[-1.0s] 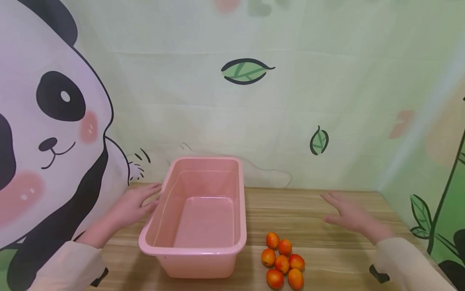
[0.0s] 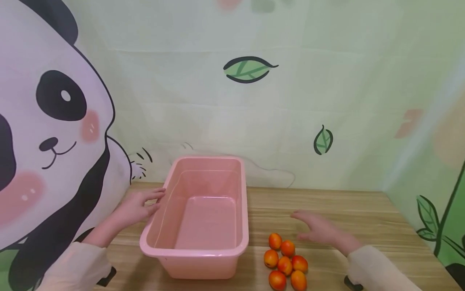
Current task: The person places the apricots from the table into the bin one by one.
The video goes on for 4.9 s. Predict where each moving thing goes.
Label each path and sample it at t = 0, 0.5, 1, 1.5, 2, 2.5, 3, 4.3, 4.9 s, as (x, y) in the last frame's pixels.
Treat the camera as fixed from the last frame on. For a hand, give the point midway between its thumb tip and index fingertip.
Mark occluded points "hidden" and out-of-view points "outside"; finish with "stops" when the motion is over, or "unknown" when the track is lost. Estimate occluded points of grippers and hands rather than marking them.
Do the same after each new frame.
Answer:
orange-red apricot: (275, 241) (275, 241) (275, 241) (275, 241) (273, 240) (273, 239) (275, 227) (245, 197) (217, 208)
right hand: (287, 220) (274, 226) (268, 230) (268, 234) (267, 233) (266, 233) (269, 223) (243, 195) (220, 205)

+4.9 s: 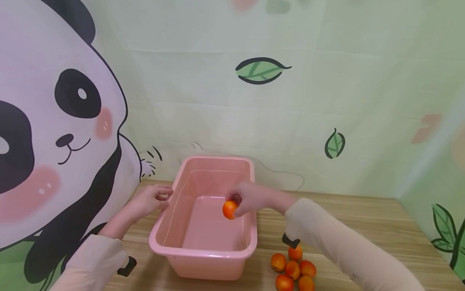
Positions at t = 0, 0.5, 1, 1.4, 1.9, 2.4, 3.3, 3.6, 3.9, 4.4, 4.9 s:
orange-red apricot: (231, 209) (219, 223) (215, 231) (211, 246) stops
orange-red apricot: (278, 263) (278, 263) (278, 263) (278, 263) (278, 263) (278, 263) (278, 263) (278, 263) (278, 263) (277, 263) (276, 249)
right hand: (229, 206) (217, 218) (215, 227) (213, 229) (226, 207) (254, 205) (267, 242) (268, 249) (268, 254) (270, 255) (270, 242)

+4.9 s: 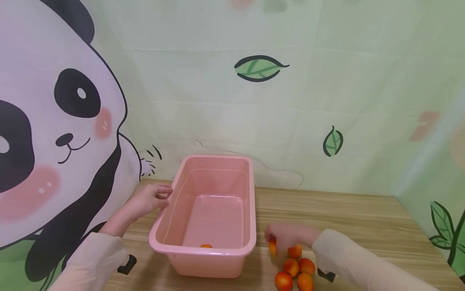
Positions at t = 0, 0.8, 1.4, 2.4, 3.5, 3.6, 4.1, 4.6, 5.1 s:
orange-red apricot: (275, 247) (276, 209) (258, 190) (216, 194) (204, 211) (204, 214) (206, 232) stops
right hand: (270, 240) (269, 205) (253, 188) (217, 191) (200, 209) (200, 212) (199, 214) (201, 202) (221, 197)

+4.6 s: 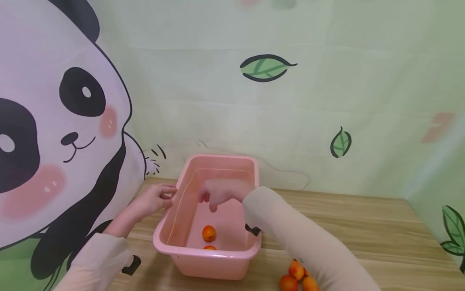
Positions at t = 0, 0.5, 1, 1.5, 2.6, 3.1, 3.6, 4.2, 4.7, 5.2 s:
orange-red apricot: (288, 284) (288, 284) (288, 284) (288, 284) (288, 284) (287, 283) (282, 278) (282, 258) (284, 237) (276, 216)
right hand: (205, 203) (226, 198) (254, 204) (271, 226) (276, 268) (274, 272) (272, 268) (272, 251) (275, 231) (266, 213)

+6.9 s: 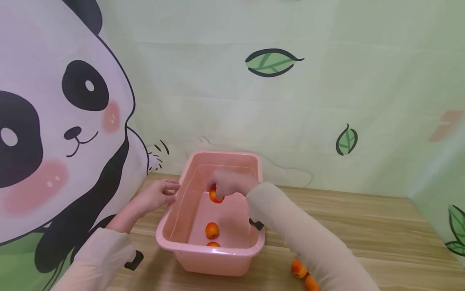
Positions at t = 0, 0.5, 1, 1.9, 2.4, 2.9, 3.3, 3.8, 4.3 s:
orange-red apricot: (217, 195) (212, 198) (210, 203) (208, 196) (207, 192) stops
right hand: (221, 188) (208, 194) (204, 201) unknown

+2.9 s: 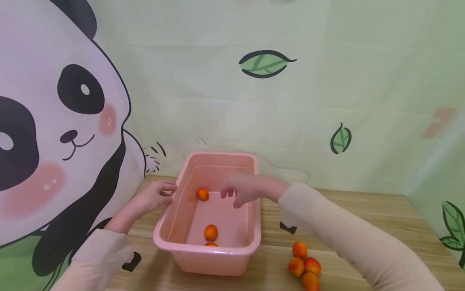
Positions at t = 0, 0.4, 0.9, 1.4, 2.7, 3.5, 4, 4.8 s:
orange-red apricot: (299, 250) (299, 250) (299, 250) (299, 250) (300, 250) (308, 252) (303, 237) (288, 206)
right hand: (225, 200) (241, 201) (264, 212) (280, 224) (288, 238) (299, 246) (295, 232) (279, 203)

